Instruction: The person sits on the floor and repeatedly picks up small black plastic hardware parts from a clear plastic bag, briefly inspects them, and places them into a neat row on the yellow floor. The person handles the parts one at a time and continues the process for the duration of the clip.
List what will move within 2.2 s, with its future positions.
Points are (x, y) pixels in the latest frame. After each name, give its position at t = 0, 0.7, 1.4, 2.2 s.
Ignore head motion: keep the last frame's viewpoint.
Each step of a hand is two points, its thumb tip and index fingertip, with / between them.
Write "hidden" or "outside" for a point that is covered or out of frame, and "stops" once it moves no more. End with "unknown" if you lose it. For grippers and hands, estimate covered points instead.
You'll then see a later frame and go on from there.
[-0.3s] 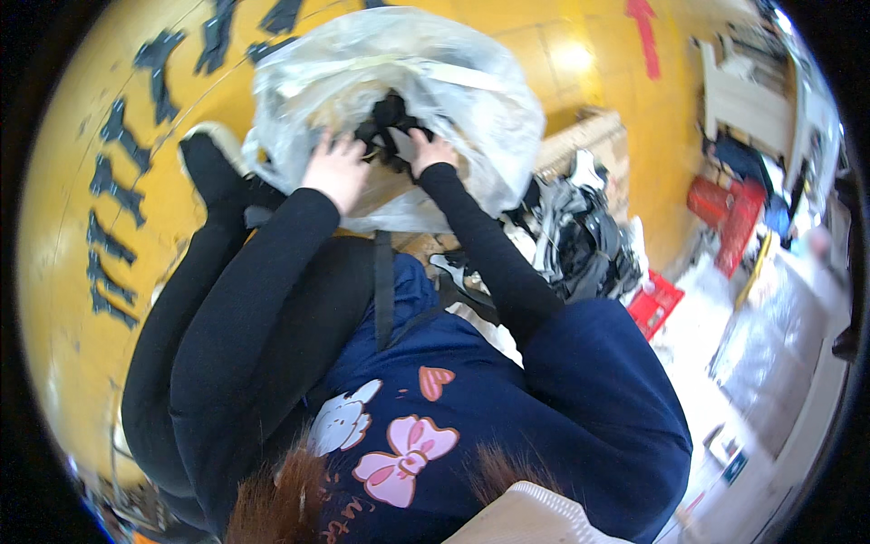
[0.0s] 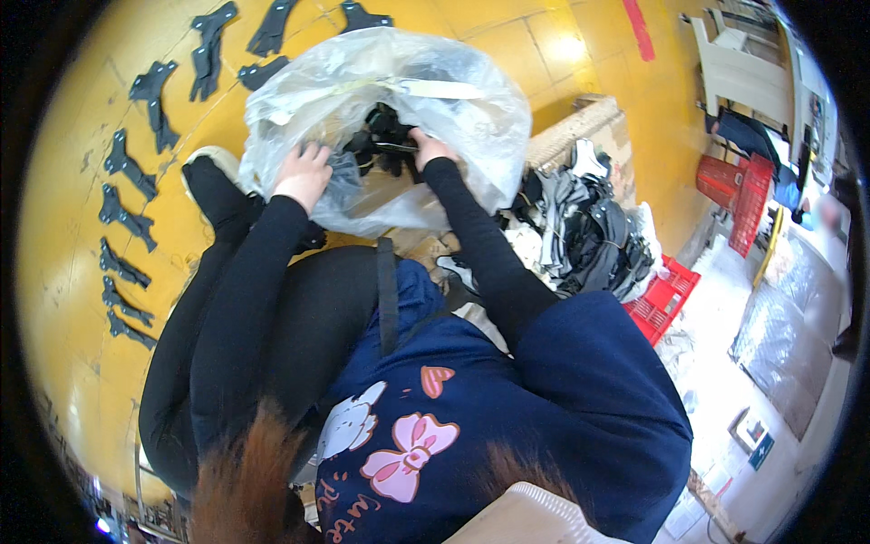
clear plastic bag of black parts: (387, 129) (383, 122) (422, 92) (367, 124)
left hand: (318, 179)/(319, 172) (316, 198)/(315, 172) (385, 187)/(396, 145) (142, 339)/(125, 300)
right hand: (415, 150)/(411, 129) (384, 141)/(367, 133) (472, 95)/(467, 66) (366, 194)/(361, 211)

